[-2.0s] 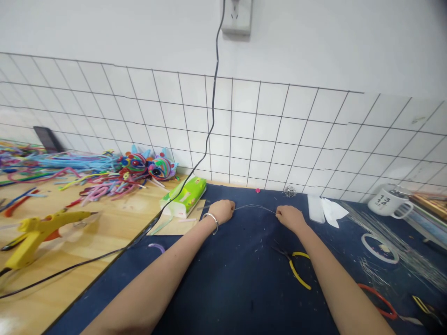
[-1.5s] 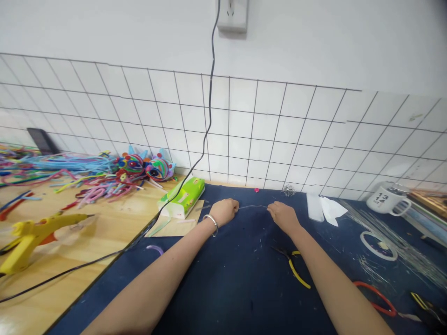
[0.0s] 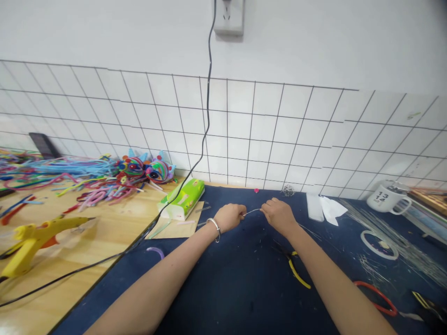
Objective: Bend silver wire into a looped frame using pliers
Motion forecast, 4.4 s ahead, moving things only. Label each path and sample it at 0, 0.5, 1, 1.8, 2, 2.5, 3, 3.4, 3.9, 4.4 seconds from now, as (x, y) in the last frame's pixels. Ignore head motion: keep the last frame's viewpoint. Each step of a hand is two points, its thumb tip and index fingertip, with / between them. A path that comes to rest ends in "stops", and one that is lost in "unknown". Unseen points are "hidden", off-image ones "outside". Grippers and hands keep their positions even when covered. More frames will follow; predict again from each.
thin silver wire: (254, 209) (253, 215) (255, 218) (251, 214) (252, 211) (251, 204) (249, 204) (249, 203) (251, 202) (252, 199)
left hand: (243, 217)/(244, 218) (241, 224)/(244, 223) (242, 224)/(244, 226) (246, 217)/(247, 219) (243, 213)/(244, 216) (237, 205)/(239, 207) (235, 203)/(236, 205) (234, 202)/(234, 205) (234, 201)/(235, 203) (234, 200)/(234, 202)
right hand: (264, 209)/(266, 212) (263, 214)/(263, 217) (263, 217)/(263, 219) (259, 213)/(257, 216) (260, 212)/(259, 214) (263, 208)/(262, 208) (262, 210)/(263, 211) (263, 210)/(263, 211) (268, 214)/(266, 214) (273, 209)/(272, 210)

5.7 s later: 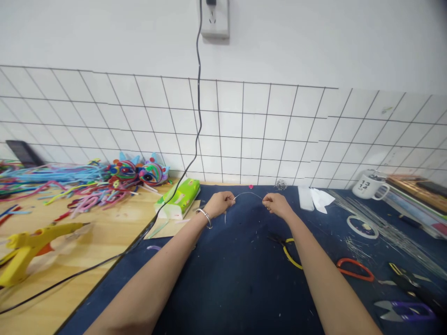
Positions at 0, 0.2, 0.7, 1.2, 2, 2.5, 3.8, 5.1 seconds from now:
thin silver wire: (249, 193) (249, 194) (249, 194) (250, 191) (250, 223) (256, 239) (242, 261) (247, 253)
left hand: (234, 202)/(234, 203) (234, 203)/(234, 204) (233, 202)/(233, 204) (235, 201)/(235, 202) (244, 233)/(245, 231) (241, 242)/(244, 249) (224, 260)/(234, 267) (227, 254)/(231, 257)
right hand: (265, 203)/(264, 204) (265, 203)/(264, 205) (265, 204)/(264, 205) (268, 200)/(267, 202) (256, 222)/(255, 223) (268, 240)/(263, 239) (256, 263)/(247, 262) (263, 256)/(253, 254)

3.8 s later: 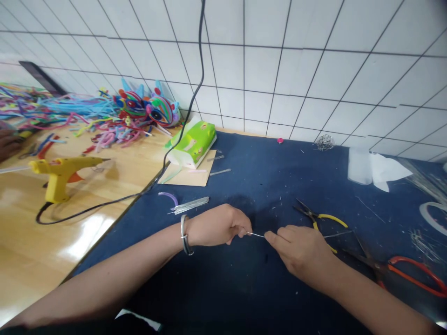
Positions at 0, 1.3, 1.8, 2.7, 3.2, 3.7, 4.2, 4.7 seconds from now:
thin silver wire: (261, 235) (269, 229) (267, 232) (265, 233) (269, 234) (264, 237) (270, 231) (277, 224)
left hand: (239, 229)/(250, 240) (244, 225)/(247, 229) (235, 221)/(244, 232) (249, 230)/(260, 228) (255, 233)/(262, 240) (248, 234)/(255, 243) (249, 227)/(254, 236) (248, 219)/(249, 228)
right hand: (280, 242)/(267, 237) (290, 237)/(276, 231) (290, 240)/(276, 235) (288, 240)/(274, 233) (287, 242)/(273, 232) (284, 243)/(270, 242) (283, 233)/(276, 233) (290, 227)/(286, 232)

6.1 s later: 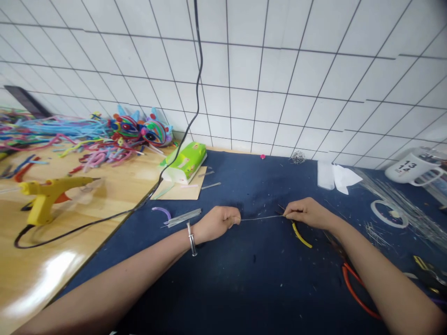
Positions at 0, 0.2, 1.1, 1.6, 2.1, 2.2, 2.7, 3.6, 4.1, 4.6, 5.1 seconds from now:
thin silver wire: (265, 218) (265, 218) (265, 217) (265, 217) (260, 225) (260, 224) (262, 220) (258, 225) (258, 224) (264, 218) (261, 219)
left hand: (237, 219)/(238, 227) (237, 219)/(238, 226) (236, 218)/(239, 225) (238, 217)/(239, 224) (243, 225)/(245, 232) (243, 224)/(246, 230) (237, 218)/(242, 221) (243, 222)/(246, 228) (238, 219)/(241, 225) (229, 205)/(232, 208) (239, 220)/(244, 220)
right hand: (288, 216)/(286, 220) (290, 217)/(286, 220) (279, 218)/(271, 218) (278, 219)/(271, 218) (273, 226)/(265, 224) (274, 226)/(266, 224) (272, 222)/(268, 223) (271, 228)/(263, 226) (274, 227)/(264, 225) (276, 220)/(269, 219) (273, 222)/(267, 221)

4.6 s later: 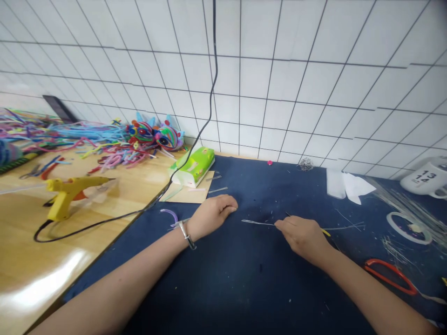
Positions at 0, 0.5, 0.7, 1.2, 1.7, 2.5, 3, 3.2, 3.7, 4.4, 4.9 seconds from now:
thin silver wire: (271, 224) (268, 226) (270, 224) (270, 222) (270, 224) (268, 228) (267, 231) (265, 234) (266, 230) (265, 222) (265, 217)
left hand: (236, 209)/(239, 213) (246, 225)/(250, 226) (246, 216)/(250, 218) (244, 215)/(249, 217) (243, 217)/(247, 220) (245, 223)/(246, 228) (260, 236)/(263, 234) (258, 237)/(262, 241) (245, 230)/(252, 234) (241, 218)/(244, 222) (239, 214)/(241, 218)
right hand: (284, 227)/(277, 226) (281, 229)/(274, 228) (282, 227)/(275, 225) (283, 228)/(275, 223) (283, 230)/(275, 225) (279, 232)/(274, 233) (275, 235)/(274, 240) (273, 240)/(274, 246) (280, 233)/(276, 234) (288, 228)/(283, 227) (293, 221)/(288, 220)

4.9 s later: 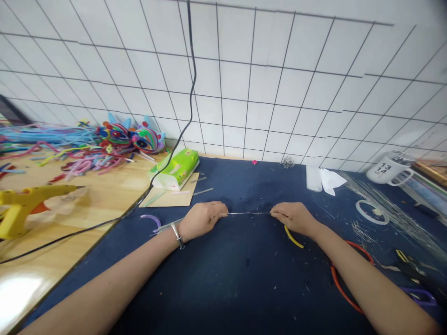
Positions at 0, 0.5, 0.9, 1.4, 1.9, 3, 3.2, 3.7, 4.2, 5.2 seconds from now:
left hand: (225, 213)/(227, 217) (225, 214)/(228, 217) (225, 215)/(227, 217) (223, 212)/(226, 214) (221, 213)/(228, 213) (212, 207)/(216, 210) (213, 207)/(214, 210) (213, 209)/(216, 211) (214, 207)/(215, 211) (249, 210)/(250, 211)

